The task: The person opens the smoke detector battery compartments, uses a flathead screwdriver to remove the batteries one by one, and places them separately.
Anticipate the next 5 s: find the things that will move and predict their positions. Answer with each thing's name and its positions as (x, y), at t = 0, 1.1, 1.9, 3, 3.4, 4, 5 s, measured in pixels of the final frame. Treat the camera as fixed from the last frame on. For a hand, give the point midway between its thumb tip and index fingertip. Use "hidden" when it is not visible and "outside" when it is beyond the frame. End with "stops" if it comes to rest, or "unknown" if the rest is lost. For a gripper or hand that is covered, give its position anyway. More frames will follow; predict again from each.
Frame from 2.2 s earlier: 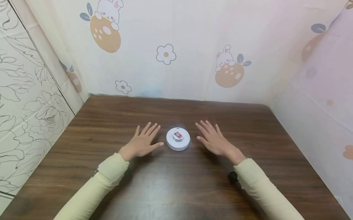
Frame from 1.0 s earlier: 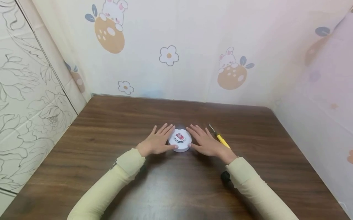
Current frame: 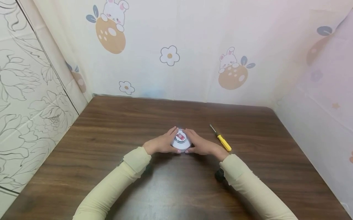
left hand: (185, 140) (185, 137) (185, 137) (180, 133) (180, 130) (180, 129) (178, 139)
right hand: (188, 140) (191, 138) (194, 136) (197, 135) (196, 134) (197, 135) (194, 140)

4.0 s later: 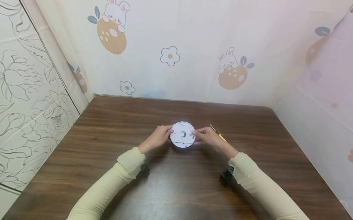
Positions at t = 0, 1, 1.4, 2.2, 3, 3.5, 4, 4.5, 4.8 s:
left hand: (180, 129) (178, 138) (178, 139) (179, 135) (182, 140) stops

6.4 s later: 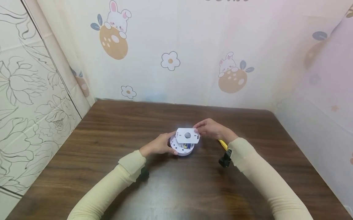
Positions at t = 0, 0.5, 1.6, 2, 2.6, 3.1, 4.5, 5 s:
white battery cover plate: (188, 136) (190, 126) (201, 118) (201, 119) stops
right hand: (199, 130) (203, 123) (214, 117) (214, 118) (215, 119) stops

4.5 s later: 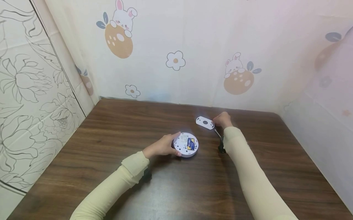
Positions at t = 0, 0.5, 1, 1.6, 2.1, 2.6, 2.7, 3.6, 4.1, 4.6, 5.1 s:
yellow-handled screwdriver: (221, 138) (221, 138) (221, 138) (221, 138) (221, 138) (226, 143) (226, 143) (226, 141) (222, 139) (219, 139) (215, 138)
right hand: (219, 122) (220, 123) (221, 125) (225, 132) (232, 140) (233, 148) (233, 149) (232, 144) (228, 140) (223, 142) (220, 141)

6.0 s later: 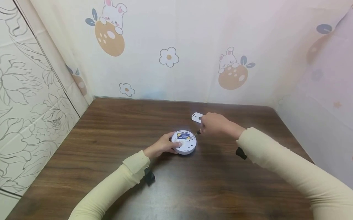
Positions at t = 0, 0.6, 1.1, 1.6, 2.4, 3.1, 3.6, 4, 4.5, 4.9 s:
yellow-handled screwdriver: (201, 130) (206, 134) (207, 137) (207, 137) (207, 138) (207, 139) (207, 138) (207, 138) stops
right hand: (208, 132) (212, 136) (213, 138) (212, 138) (212, 139) (211, 140) (211, 139) (212, 140) stops

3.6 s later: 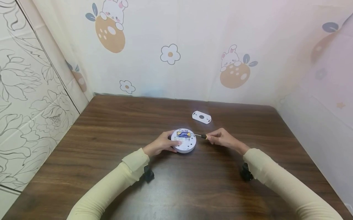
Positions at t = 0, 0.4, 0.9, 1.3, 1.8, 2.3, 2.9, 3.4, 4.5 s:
blue and yellow 9V battery: (184, 134) (184, 135) (184, 134) (185, 134) (184, 135) (181, 136) (181, 140) (182, 141) (184, 142)
left hand: (185, 138) (185, 138) (186, 138) (184, 135) (181, 137) (178, 143) (176, 138) (183, 132) (183, 134)

